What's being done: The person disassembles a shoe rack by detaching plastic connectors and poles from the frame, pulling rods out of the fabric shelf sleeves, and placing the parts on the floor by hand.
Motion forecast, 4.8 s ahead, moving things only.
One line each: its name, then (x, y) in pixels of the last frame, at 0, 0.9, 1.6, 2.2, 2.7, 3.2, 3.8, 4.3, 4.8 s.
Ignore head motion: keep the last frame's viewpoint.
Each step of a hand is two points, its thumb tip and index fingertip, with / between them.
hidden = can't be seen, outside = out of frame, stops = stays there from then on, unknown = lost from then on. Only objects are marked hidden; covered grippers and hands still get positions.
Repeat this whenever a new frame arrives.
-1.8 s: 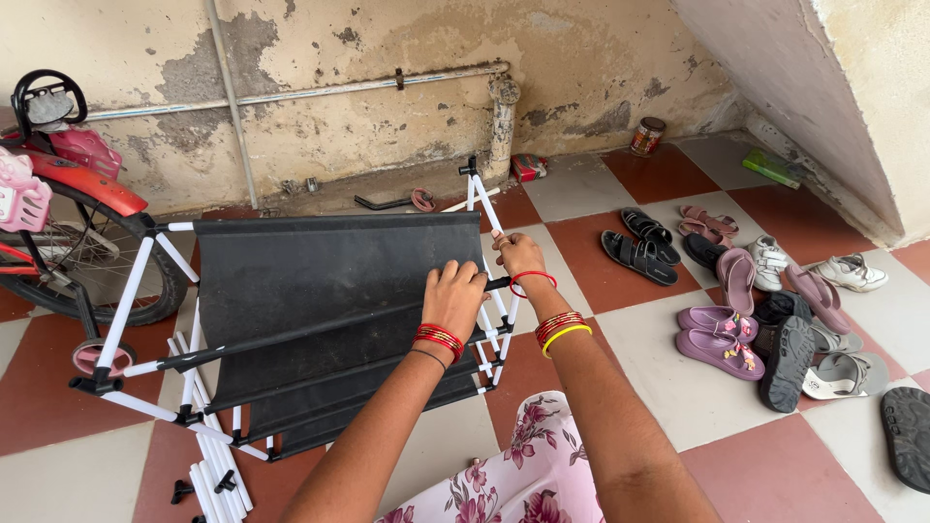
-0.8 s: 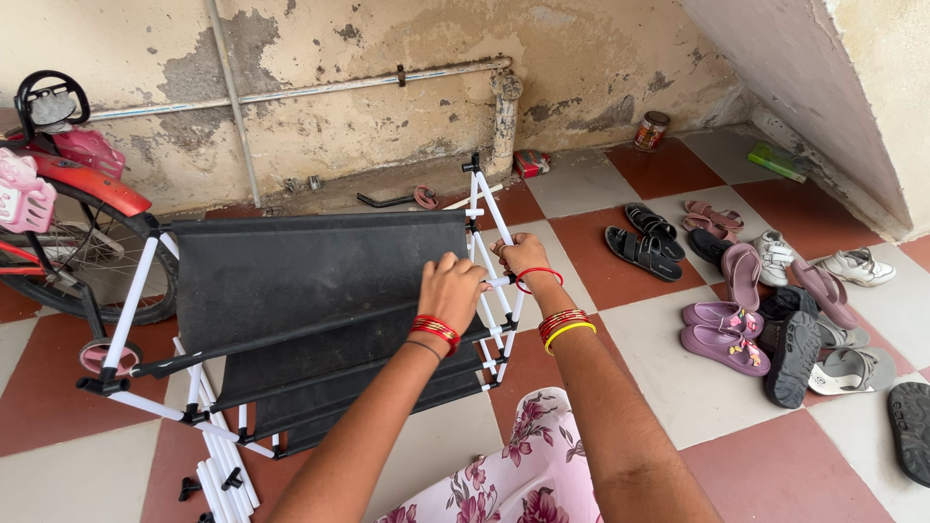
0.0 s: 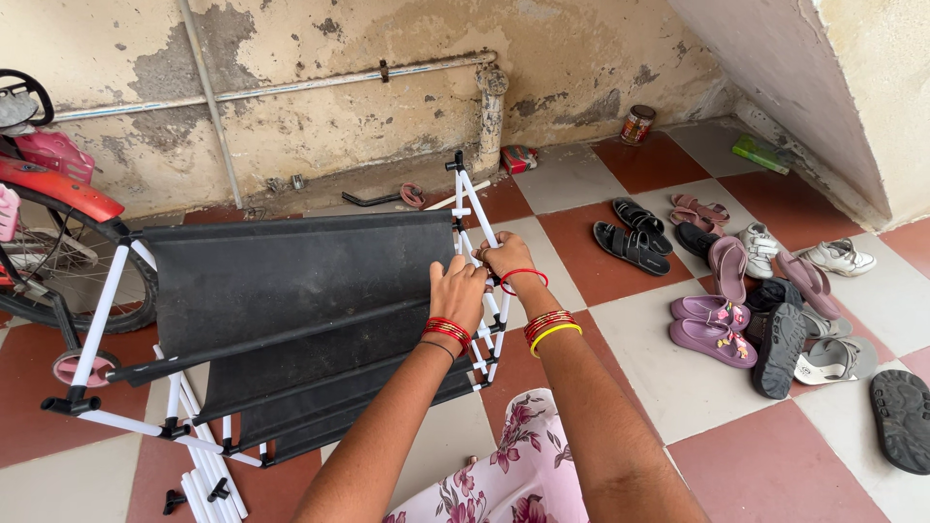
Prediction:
long white plastic rod: (302, 334) (322, 335) (323, 352) (330, 347) (329, 342) (330, 347) (328, 342) (366, 333) (436, 315)
shoe rack with black fabric shelves and white poles: (302, 314) (311, 313) (309, 320) (317, 319) (317, 315) (319, 316) (316, 321) stops
left hand: (475, 289)/(481, 286) (456, 309)/(464, 302) (447, 349)/(453, 331) (384, 353)/(384, 340) (394, 360)/(397, 351) (417, 359)/(424, 346) (400, 336)/(405, 314) (376, 340)/(388, 321) (373, 338)/(381, 328)
right hand: (477, 253)/(486, 250) (494, 248)/(496, 249) (493, 248)/(502, 251) (443, 285)/(441, 281) (476, 345)/(469, 328) (471, 355)/(472, 341) (469, 316)/(466, 317) (517, 288)/(510, 290) (570, 275)/(561, 272)

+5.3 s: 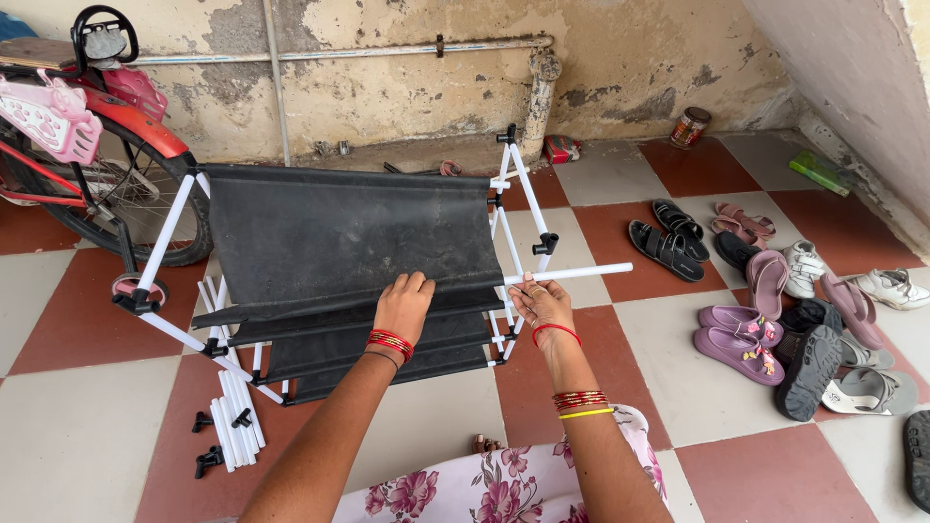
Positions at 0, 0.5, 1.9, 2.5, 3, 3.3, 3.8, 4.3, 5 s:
long white plastic rod: (480, 283) (551, 279) (693, 342) (612, 273) (485, 209) (387, 186) (189, 208) (141, 283) (239, 343)
shoe rack with black fabric shelves and white poles: (353, 279) (357, 277) (356, 276) (366, 255) stops
left hand: (417, 298)/(429, 283) (416, 302)/(427, 287) (417, 305)/(415, 302) (436, 314)/(443, 291) (351, 353)/(360, 348) (311, 363)/(321, 354) (263, 387)/(266, 379) (246, 431)/(242, 430) (279, 440)/(282, 447)
right hand: (529, 277)/(528, 280) (594, 270)/(587, 269) (680, 332)/(679, 333) (596, 271)/(593, 266) (414, 294)/(422, 257) (353, 344)/(350, 301) (289, 420)/(273, 395) (250, 439)/(255, 431) (290, 451)/(287, 429)

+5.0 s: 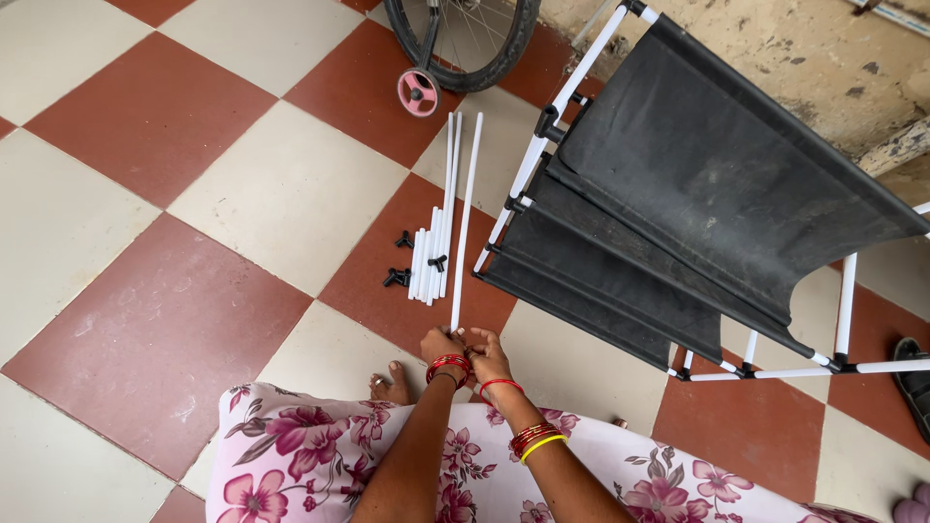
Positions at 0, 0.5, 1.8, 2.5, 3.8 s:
long white plastic rod: (466, 221) (456, 240) (452, 212) stops
left hand: (458, 332)/(456, 338) (465, 327)/(456, 334) (452, 315)/(453, 308) (451, 304)/(456, 299) (577, 219)/(589, 204)
right hand: (471, 353)/(473, 330) (465, 347)/(471, 337) (462, 307)/(460, 298) (476, 302)/(474, 292) (625, 234)/(624, 214)

